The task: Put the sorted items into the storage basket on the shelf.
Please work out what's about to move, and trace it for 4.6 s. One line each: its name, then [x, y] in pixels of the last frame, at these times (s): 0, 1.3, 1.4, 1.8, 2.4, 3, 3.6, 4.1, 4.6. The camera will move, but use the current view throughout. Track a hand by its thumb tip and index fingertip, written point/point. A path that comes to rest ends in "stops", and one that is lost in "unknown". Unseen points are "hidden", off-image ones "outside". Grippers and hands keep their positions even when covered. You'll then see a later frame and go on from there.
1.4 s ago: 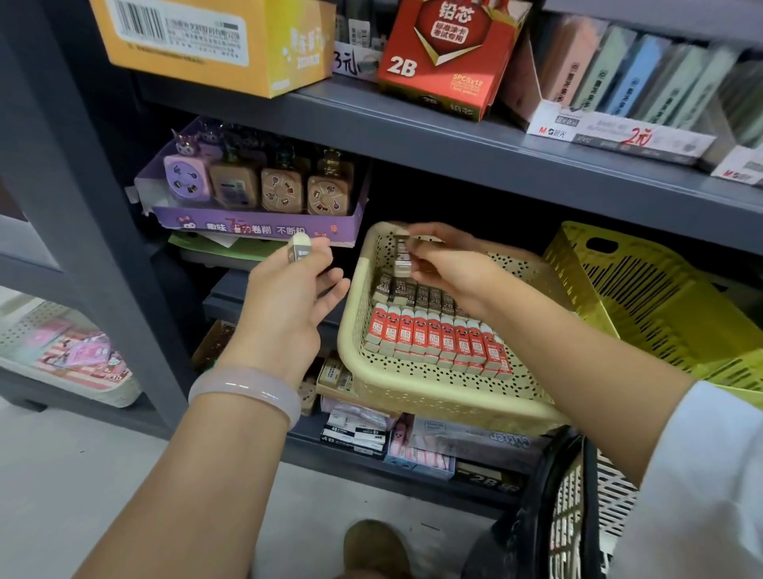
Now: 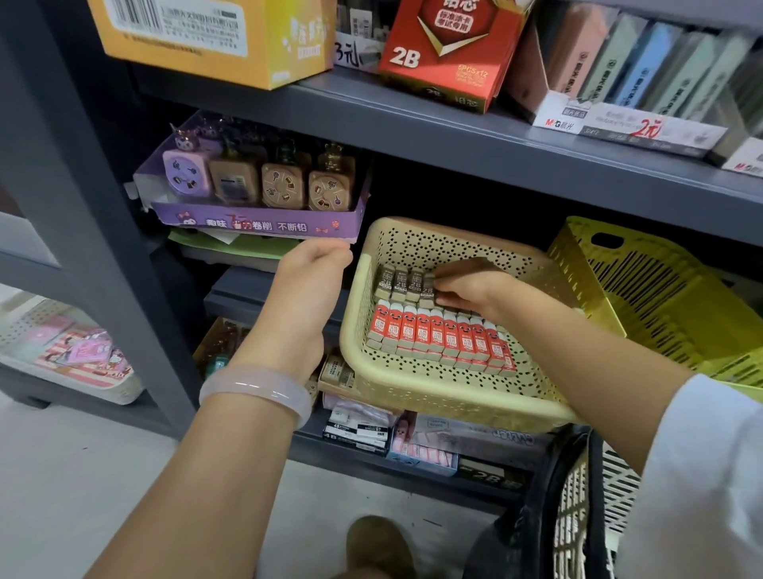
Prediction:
grey-sleeved eraser: hidden hidden hidden outside hidden hidden outside [490, 298] [441, 292]
grey-sleeved eraser: hidden hidden hidden outside hidden hidden [690, 476] [388, 258] [365, 254]
red-sleeved eraser: hidden hidden hidden outside [546, 552] [576, 551] [762, 556] [408, 293] [388, 276]
left hand: [345, 249]/[357, 239] [345, 251]/[362, 239] [351, 252]/[375, 234] [722, 449]/outside [655, 499]/[681, 520] [665, 492]/[682, 498] [699, 430]/[738, 490] [401, 265]/[415, 272] [389, 257]/[398, 257]
right hand: [431, 285]/[425, 277] [416, 300]/[406, 257] [431, 298]/[420, 262] [658, 438]/[648, 437] [544, 541]/[551, 513] [578, 561]/[566, 518] [697, 511]/[639, 405] [478, 261]/[481, 257] [432, 283]/[443, 301]

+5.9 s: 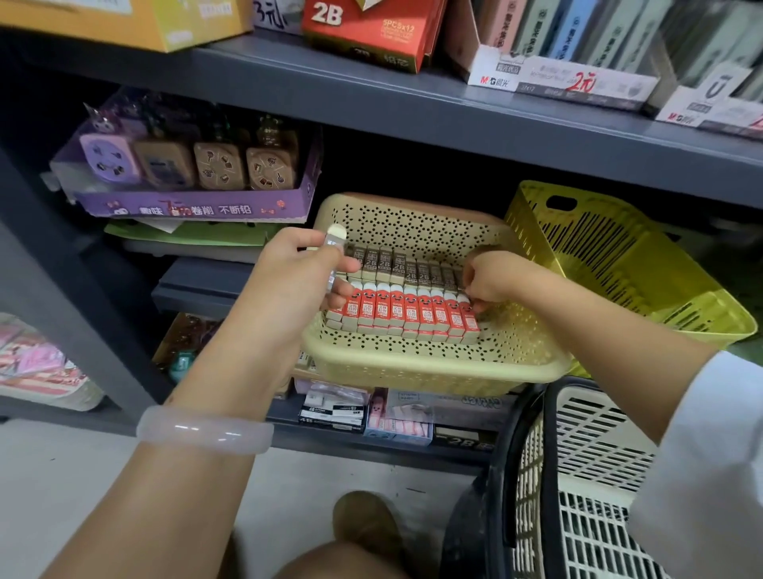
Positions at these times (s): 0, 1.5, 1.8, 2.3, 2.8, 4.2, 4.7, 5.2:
grey-sleeved eraser: [334, 247] [440, 269] [411, 271] stops
green and white glue stick: outside outside outside outside outside hidden [700, 334] [716, 353]
green and white glue stick: outside outside outside outside outside [738, 546] [657, 384] [668, 362]
green and white glue stick: outside outside outside outside outside outside [717, 507] [681, 410]
green and white glue stick: outside outside outside outside outside [700, 524] [617, 326] [612, 323]
yellow slotted storage basket: [620, 272] [620, 272] [620, 272] [620, 272] [620, 272] [620, 272] [620, 272] [606, 299]
left hand: [332, 245]/[337, 233] [407, 266]/[438, 251] [590, 389]/[637, 391] [623, 511]/[613, 491] [591, 516]/[582, 514] [726, 425]/[760, 480] [666, 350]/[666, 326] [653, 315]/[624, 309]
right hand: [474, 290]/[467, 281] [461, 244]/[443, 249] [587, 328]/[567, 341] outside/[635, 575] outside/[551, 562] [650, 452]/[660, 432] [705, 289]/[627, 251] [662, 352]/[639, 331]

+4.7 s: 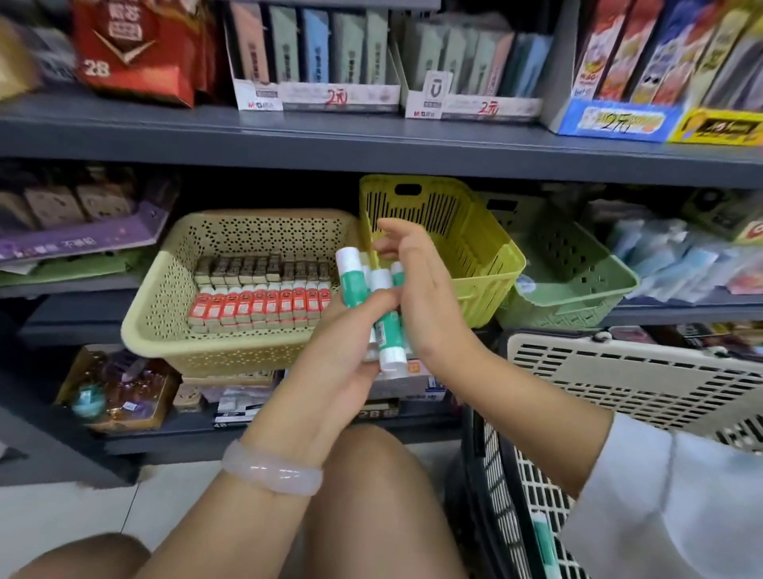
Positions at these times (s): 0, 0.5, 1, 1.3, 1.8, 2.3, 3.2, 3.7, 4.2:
green and white glue stick: [398, 276] [416, 298] [436, 312] [452, 256] [432, 235] [403, 264] [399, 263] stops
green and white glue stick: [387, 319] [394, 311] [412, 325] [426, 282] [404, 256] [343, 261] [339, 244] [419, 233] [408, 261]
green and white glue stick: [429, 419] [416, 343] [434, 358] [414, 335] [387, 301] [364, 274] [346, 269] [345, 260] [357, 258]
green and white glue stick: [353, 282] [349, 287] [364, 296] [385, 249] [365, 228] [315, 255] [309, 254] [302, 256] [316, 251]
yellow slotted storage basket: [444, 248] [433, 263] [449, 276] stops
left hand: [405, 293]/[400, 275] [390, 269]/[374, 268] [394, 280]/[381, 281] [417, 254]/[390, 234] [394, 227]/[376, 218] [329, 232]/[336, 242] [323, 218]/[329, 224] [331, 234]/[337, 237] [346, 239]/[347, 238]
right hand: [407, 243]/[372, 224] [451, 298]/[439, 284] [472, 297]/[450, 280] [428, 279]/[411, 234] [420, 252]/[404, 234] [391, 245]/[392, 246] [360, 268]/[331, 242] [432, 208]/[426, 214] [405, 245]/[403, 243]

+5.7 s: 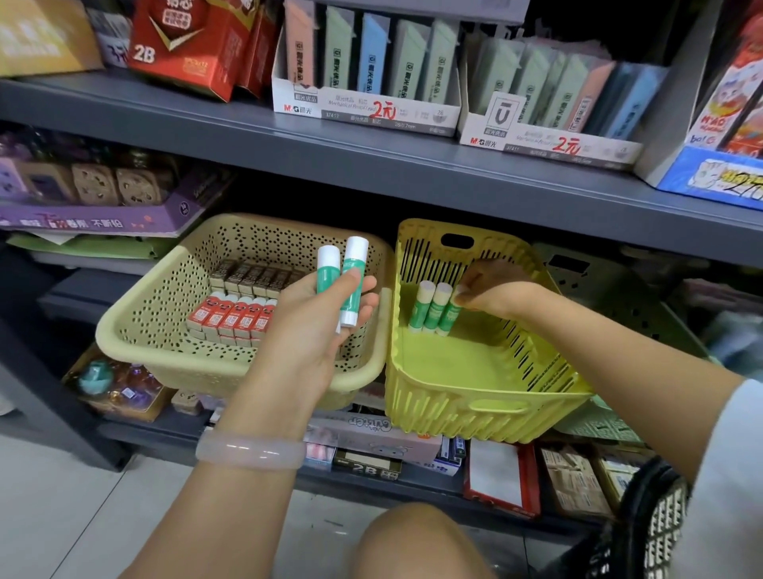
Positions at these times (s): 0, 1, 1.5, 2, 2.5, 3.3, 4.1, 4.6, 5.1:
green and white glue stick: [353, 282] [470, 297] [465, 313] stops
green and white glue stick: [328, 272] [327, 271] [351, 282] [389, 285] [424, 271] [480, 316] [486, 319] stops
left hand: [358, 268]/[363, 268] [346, 257]/[354, 279] [355, 273]/[352, 260] [400, 285]/[393, 272] [388, 277]/[385, 248] [368, 283]/[373, 264] [633, 458]/[704, 483] outside outside
right hand: [452, 293]/[454, 285] [464, 263]/[467, 265] [465, 293]/[469, 294] [432, 238]/[420, 252] [437, 237]/[431, 245] [481, 299]/[491, 297] [673, 398]/[648, 392] outside outside

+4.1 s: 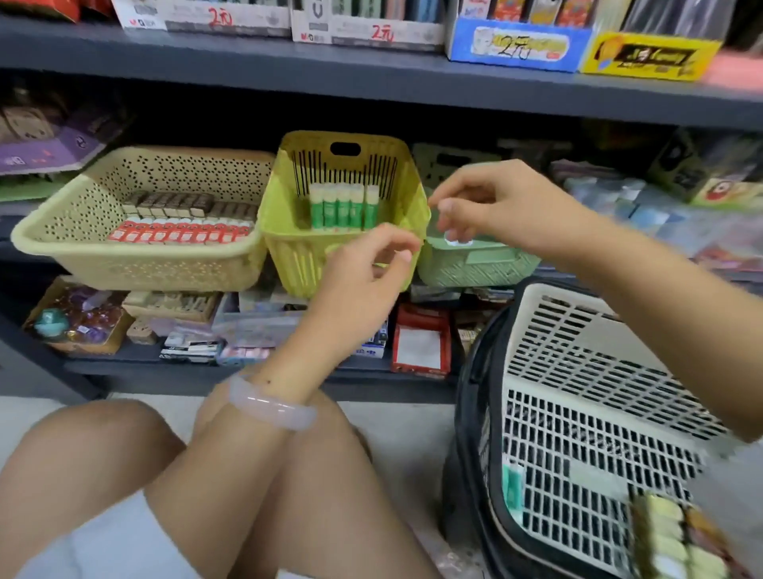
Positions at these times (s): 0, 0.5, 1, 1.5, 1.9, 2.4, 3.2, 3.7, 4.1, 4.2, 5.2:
green and white glue stick: [516, 492] [516, 492] [497, 509] [565, 429] [442, 336] [350, 237] [297, 175] [308, 214] stops
green and white glue stick: [507, 488] [507, 488] [479, 506] [545, 423] [425, 307] [310, 228] [200, 129] [193, 137] [238, 153] [242, 155] [326, 215]
green and white glue stick: hidden [484, 484] [466, 499] [514, 417] [390, 313] [308, 253] [209, 164] [196, 169] [221, 177] [223, 179] [207, 168]
left hand: [409, 247]/[434, 243] [504, 400]/[513, 411] [486, 391]/[501, 397] [468, 380]/[511, 350] [429, 336]/[432, 249] [336, 238]/[337, 197] [247, 147]/[234, 157] [230, 150]/[220, 165] [262, 170]/[239, 189] [264, 173]/[242, 190] [228, 161]/[233, 166]
right hand: [438, 204]/[428, 207] [514, 452]/[520, 457] [462, 464]/[471, 448] [490, 391]/[484, 393] [384, 268]/[384, 288] [293, 185]/[279, 198] [306, 139]/[306, 158] [309, 201]/[320, 196] [300, 163]/[316, 178] [281, 116]/[274, 146] [323, 199]/[338, 195]

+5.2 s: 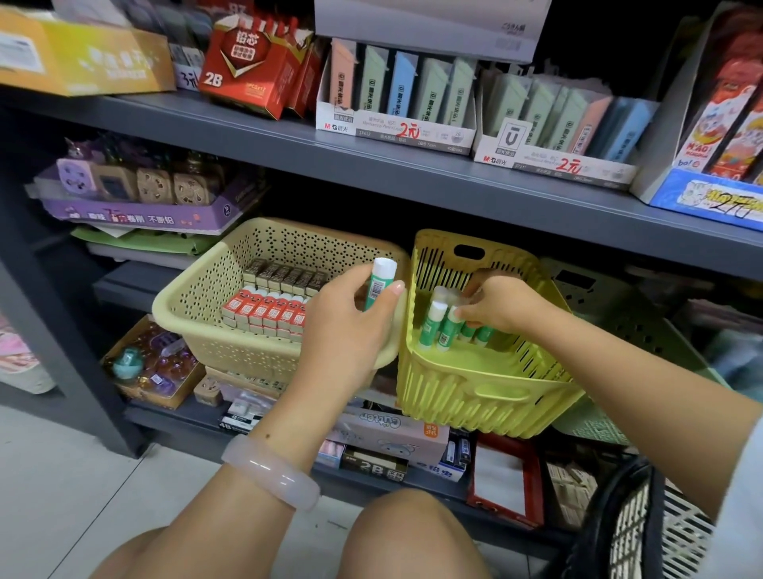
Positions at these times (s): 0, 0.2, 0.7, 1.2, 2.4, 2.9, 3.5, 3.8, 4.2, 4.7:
green and white glue stick: [380, 283] [380, 280] [449, 285] [468, 330] [490, 337] stops
white shopping basket with black rim: [656, 519] [656, 519] [656, 519] [656, 519] outside outside outside outside stops
left hand: [398, 276]/[399, 281] [400, 269]/[396, 289] [409, 286]/[407, 275] [407, 299]/[418, 294] outside outside/[626, 567] outside/[608, 562] outside outside/[721, 577] [738, 532]/outside
right hand: [451, 308]/[463, 304] [444, 282]/[444, 291] [471, 257]/[466, 271] [467, 315]/[480, 318] [704, 521]/[689, 523] outside outside outside outside outside/[760, 499]

